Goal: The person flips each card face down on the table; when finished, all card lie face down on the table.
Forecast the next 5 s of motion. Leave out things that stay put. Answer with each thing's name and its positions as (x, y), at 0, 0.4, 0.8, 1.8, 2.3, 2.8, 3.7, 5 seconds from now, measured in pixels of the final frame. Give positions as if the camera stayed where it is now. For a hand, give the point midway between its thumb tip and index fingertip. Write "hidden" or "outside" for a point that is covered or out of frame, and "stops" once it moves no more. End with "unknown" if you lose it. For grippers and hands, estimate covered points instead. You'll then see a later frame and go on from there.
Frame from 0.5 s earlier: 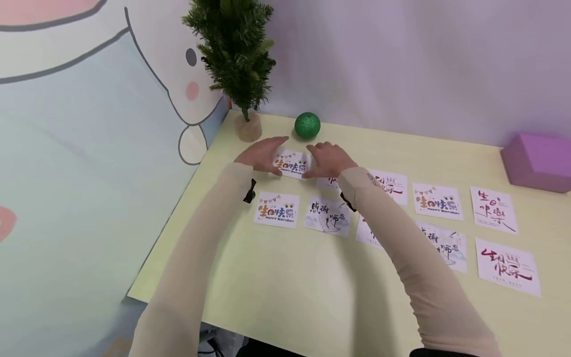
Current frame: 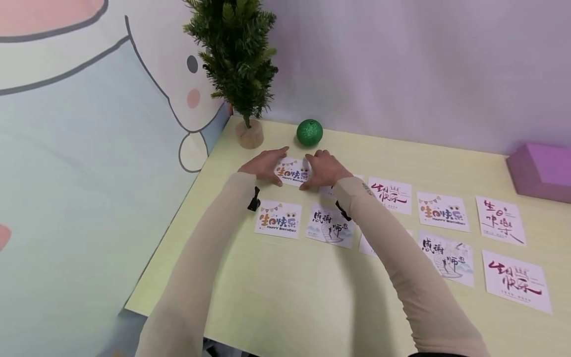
colorful Happy Birthday card: (291, 172) (291, 172) (290, 172) (297, 152) (294, 153) (287, 174) (291, 177) (291, 177)
white card with red calligraphy: (341, 184) (341, 184) (341, 184) (341, 184) (341, 184) (341, 184) (341, 184) (352, 180)
left hand: (285, 165) (284, 165) (284, 164) (303, 155) (295, 145) (282, 178) (307, 180) (357, 184)
right hand: (303, 172) (301, 176) (300, 175) (310, 160) (295, 157) (292, 183) (322, 178) (355, 175)

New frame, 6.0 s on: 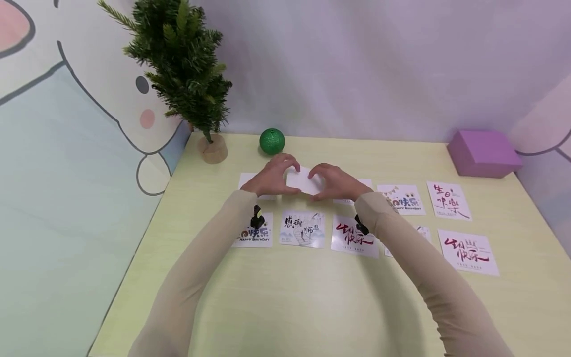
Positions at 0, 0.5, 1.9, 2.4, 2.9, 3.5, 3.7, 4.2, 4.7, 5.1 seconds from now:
white card with red calligraphy: (352, 192) (352, 192) (359, 189) (357, 178) (353, 182) (349, 192) stops
colorful Happy Birthday card: (401, 199) (401, 199) (401, 199) (401, 199) (401, 199) (401, 199) (401, 199) (401, 199) (403, 200) (415, 198)
left hand: (300, 183) (296, 192) (361, 191) (369, 178) (349, 183) (341, 197) (358, 194) (399, 201) (395, 202) (417, 201)
right hand: (310, 190) (308, 195) (363, 182) (369, 183) (359, 192) (358, 198) (375, 195) (409, 198) (411, 196) (417, 191)

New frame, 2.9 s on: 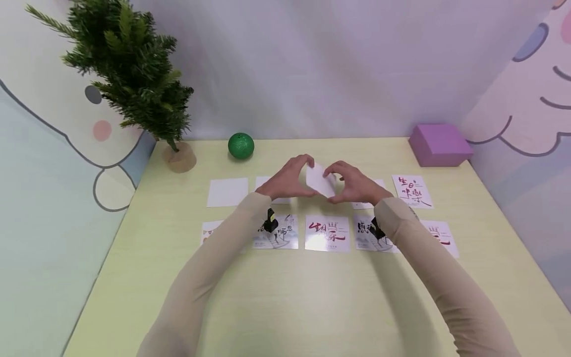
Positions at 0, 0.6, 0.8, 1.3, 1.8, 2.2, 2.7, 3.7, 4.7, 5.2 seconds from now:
colorful Happy Birthday card: (368, 193) (368, 193) (368, 193) (368, 193) (370, 195) (381, 192) (379, 182) (373, 191) stops
left hand: (316, 182) (312, 196) (327, 192) (366, 196) (363, 197) (382, 194) (380, 180) (373, 192) (414, 193) (415, 194)
right hand: (327, 190) (327, 196) (343, 191) (376, 192) (377, 190) (381, 185) (382, 186) (392, 192) (418, 190) (421, 194)

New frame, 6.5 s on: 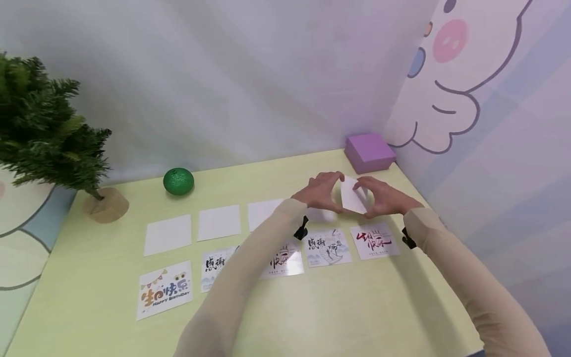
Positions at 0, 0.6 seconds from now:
left hand: (348, 197) (318, 195)
right hand: (362, 204) (345, 198)

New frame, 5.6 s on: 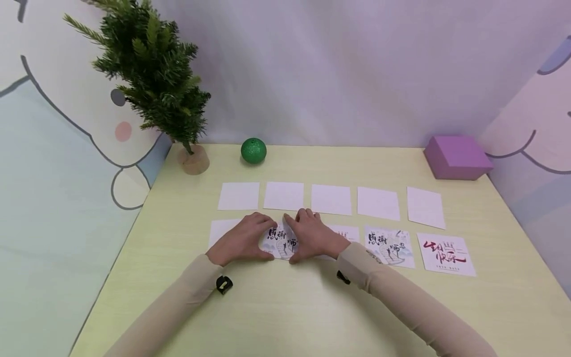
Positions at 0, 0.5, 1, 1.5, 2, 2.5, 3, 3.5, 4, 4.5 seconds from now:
card with black calligraphy: (282, 240) (283, 238) (284, 231) (283, 228) (280, 231) (282, 237) stops
left hand: (274, 246) (282, 245) (288, 235) (284, 228) (273, 239) (275, 246) (327, 248) stops
right hand: (286, 241) (286, 235) (291, 227) (283, 232) (288, 241) (290, 244) (342, 245) (344, 252) stops

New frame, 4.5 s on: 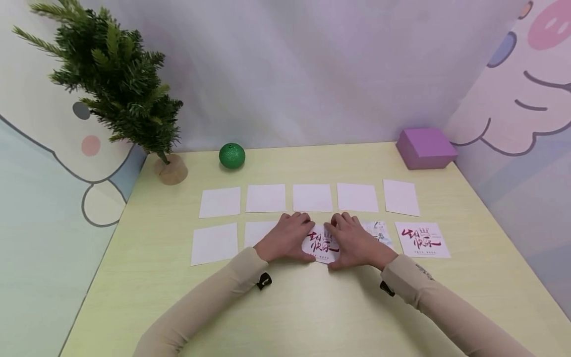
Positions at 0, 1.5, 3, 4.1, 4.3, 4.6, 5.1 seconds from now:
white card with red calligraphy: (321, 243) (315, 226) (316, 235) stops
card with black calligraphy: (369, 238) (369, 238) (369, 238) (372, 240) (374, 239) (379, 237) (376, 225)
left hand: (315, 246) (315, 227) (347, 240) (364, 244) (369, 245) (378, 241) (385, 230)
right hand: (327, 249) (322, 238) (360, 237) (377, 243) (378, 241) (378, 237) (389, 229)

